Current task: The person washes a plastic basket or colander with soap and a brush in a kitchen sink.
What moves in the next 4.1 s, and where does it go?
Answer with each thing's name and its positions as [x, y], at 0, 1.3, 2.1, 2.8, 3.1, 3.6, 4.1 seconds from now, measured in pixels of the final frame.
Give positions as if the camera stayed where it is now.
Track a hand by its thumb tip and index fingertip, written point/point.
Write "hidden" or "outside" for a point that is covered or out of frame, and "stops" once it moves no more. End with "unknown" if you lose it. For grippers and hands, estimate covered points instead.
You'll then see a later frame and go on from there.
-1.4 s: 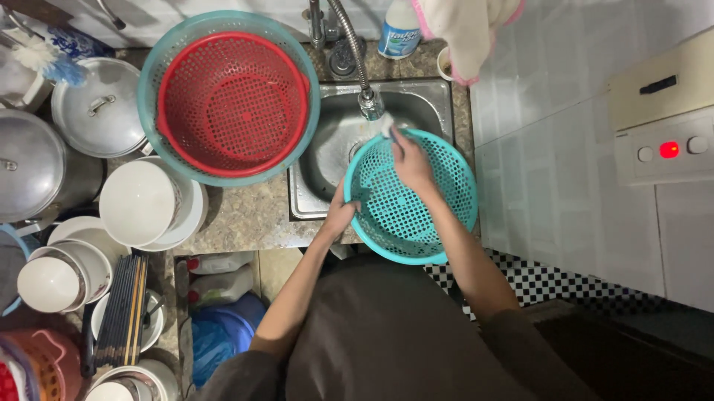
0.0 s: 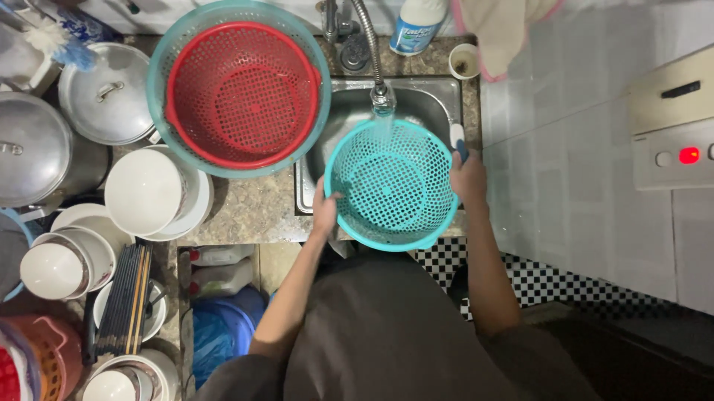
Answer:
turquoise plastic colander: [392, 185] [415, 169] [419, 175] [417, 176] [419, 165] stops
white and blue scrub brush: [460, 145] [478, 121] [434, 110] [424, 113] [372, 141] [372, 140] [438, 105]
left hand: [338, 197]/[333, 173] [377, 197]/[375, 184] [376, 196]/[376, 184] [370, 181]/[372, 166] [372, 167]/[373, 154] [373, 161]/[377, 153] [378, 154]/[378, 129]
right hand: [453, 153]/[462, 147] [471, 128]/[483, 138] [430, 118]/[444, 123] [422, 123]/[437, 124] [378, 150]/[389, 148] [375, 150]/[380, 153] [434, 113]/[452, 111]

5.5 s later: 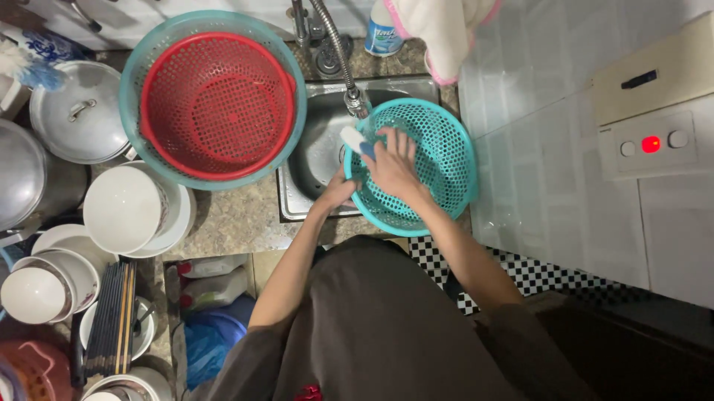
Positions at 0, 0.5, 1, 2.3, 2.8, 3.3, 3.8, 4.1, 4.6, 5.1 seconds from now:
white and blue scrub brush: [360, 145] [356, 151] [357, 152] [372, 149] [366, 144] [382, 116] [370, 129] [387, 114] [392, 115] [403, 111]
left hand: [359, 184]/[359, 161] [355, 175]/[357, 147] [353, 174]/[358, 149] [361, 172]/[349, 149] [359, 176]/[349, 147] [368, 186]/[357, 150] [353, 165]/[350, 151] [353, 165]/[356, 153] [356, 162]/[359, 161] [357, 164]/[361, 156]
right hand: [365, 157]/[379, 147] [362, 162]/[375, 150] [363, 165]/[377, 157] [374, 160]/[382, 156] [367, 152]/[376, 153] [390, 117]/[382, 129] [367, 136]/[373, 121] [382, 130]/[386, 114] [391, 132]/[393, 117] [404, 126]/[405, 108]

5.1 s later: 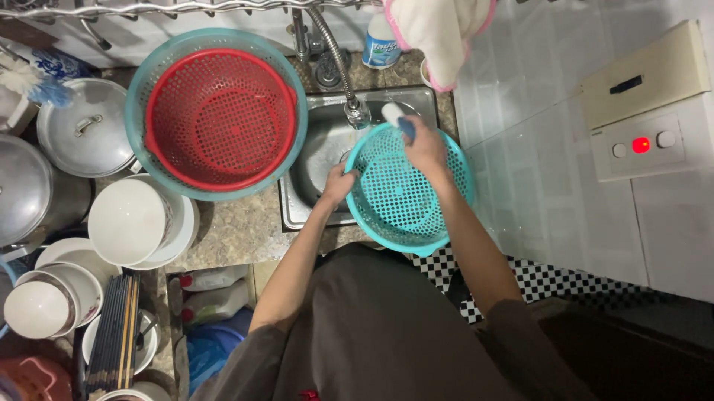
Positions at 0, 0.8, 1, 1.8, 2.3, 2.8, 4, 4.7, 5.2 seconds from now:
turquoise plastic colander: [409, 188] [403, 186] [410, 188] [410, 184] [412, 182] [412, 182] [422, 175] [421, 174] [424, 165]
white and blue scrub brush: [400, 121] [447, 133] [418, 126] [361, 154] [357, 159] [359, 165] [382, 150] [379, 156] [394, 115]
left hand: [356, 173]/[361, 166] [364, 199]/[354, 184] [366, 202]/[363, 181] [359, 195]/[361, 174] [358, 181]/[362, 167] [359, 177]/[362, 168] [370, 187]/[358, 157] [370, 174]/[363, 148] [388, 170]/[369, 144]
right hand: [402, 136]/[403, 119] [450, 147]/[461, 142] [420, 136]/[437, 129] [367, 152]/[365, 138] [365, 158]/[358, 147] [364, 173]/[355, 156] [387, 159]/[381, 140] [386, 161]/[378, 144] [398, 125]/[396, 110]

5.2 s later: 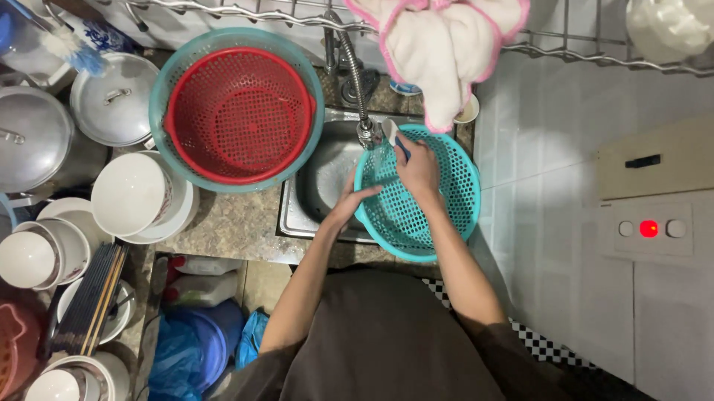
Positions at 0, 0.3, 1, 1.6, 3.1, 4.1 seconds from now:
turquoise plastic colander: [417, 193] [420, 195] [415, 193] [412, 193] [405, 189] [417, 218]
white and blue scrub brush: [396, 138] [377, 170] [369, 170] [384, 161] [372, 202] [386, 171]
left hand: [379, 190]/[368, 161] [374, 200]/[364, 166] [368, 192]/[370, 167] [368, 190]/[369, 159] [372, 225]/[354, 201] [366, 192]/[365, 190]
right hand: [398, 148]/[399, 133] [379, 180]/[374, 163] [374, 172]/[372, 156] [385, 168]/[382, 152] [372, 207]/[372, 199] [383, 178]/[386, 159]

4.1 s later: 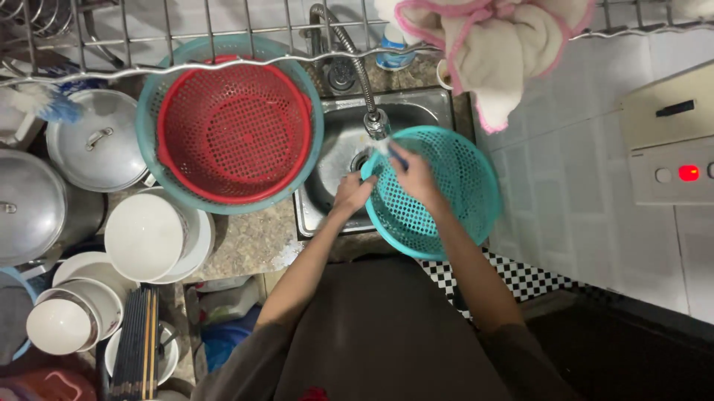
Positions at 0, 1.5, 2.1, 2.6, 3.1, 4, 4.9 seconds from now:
turquoise plastic colander: [431, 193] [429, 171] [430, 181] [426, 181] [419, 183] [427, 184] [417, 167]
white and blue scrub brush: [392, 154] [378, 156] [388, 144] [369, 163] [367, 168] [372, 186] [423, 160]
left hand: [374, 178]/[371, 176] [374, 176]/[373, 149] [374, 178]/[378, 155] [370, 179]/[374, 163] [364, 184]/[367, 163] [375, 201]/[349, 165] [360, 191]/[356, 173]
right hand: [389, 161]/[389, 141] [384, 165]/[381, 143] [387, 150]/[385, 134] [380, 171]/[373, 151] [375, 175]/[370, 155] [370, 180]/[372, 177] [423, 156]/[420, 151]

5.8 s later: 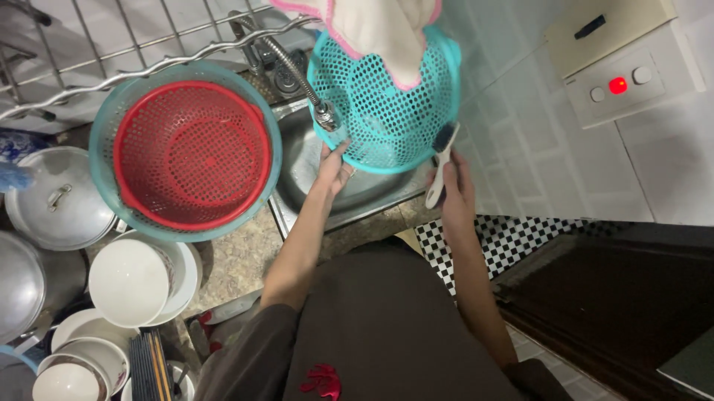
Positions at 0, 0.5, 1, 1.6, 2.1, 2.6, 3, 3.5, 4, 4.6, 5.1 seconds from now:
turquoise plastic colander: [384, 98] [358, 96] [364, 134] [363, 134] [378, 121] [378, 120] [375, 116] [376, 117] [370, 115] [363, 119] [372, 131]
white and blue scrub brush: [442, 164] [400, 160] [350, 172] [363, 164] [365, 142] [358, 157] [358, 157] [367, 148] [364, 139] [363, 153] [359, 143]
left hand: [348, 141]/[342, 129] [335, 159]/[321, 143] [334, 186]/[319, 169] [328, 186]/[322, 171] [338, 168]/[336, 158] [335, 163]/[336, 155] [334, 163]/[335, 157] [335, 167]/[336, 161] [330, 166]/[331, 161] [322, 166]/[324, 161] [331, 176]/[334, 171]
right hand: [449, 164]/[445, 146] [405, 170]/[403, 156] [361, 177]/[352, 161] [370, 174]/[361, 164] [370, 156]/[363, 141] [367, 164]/[361, 152] [369, 165]/[361, 151] [371, 156]/[364, 144] [368, 153]/[361, 141] [371, 161]/[359, 148] [362, 155]/[354, 142]

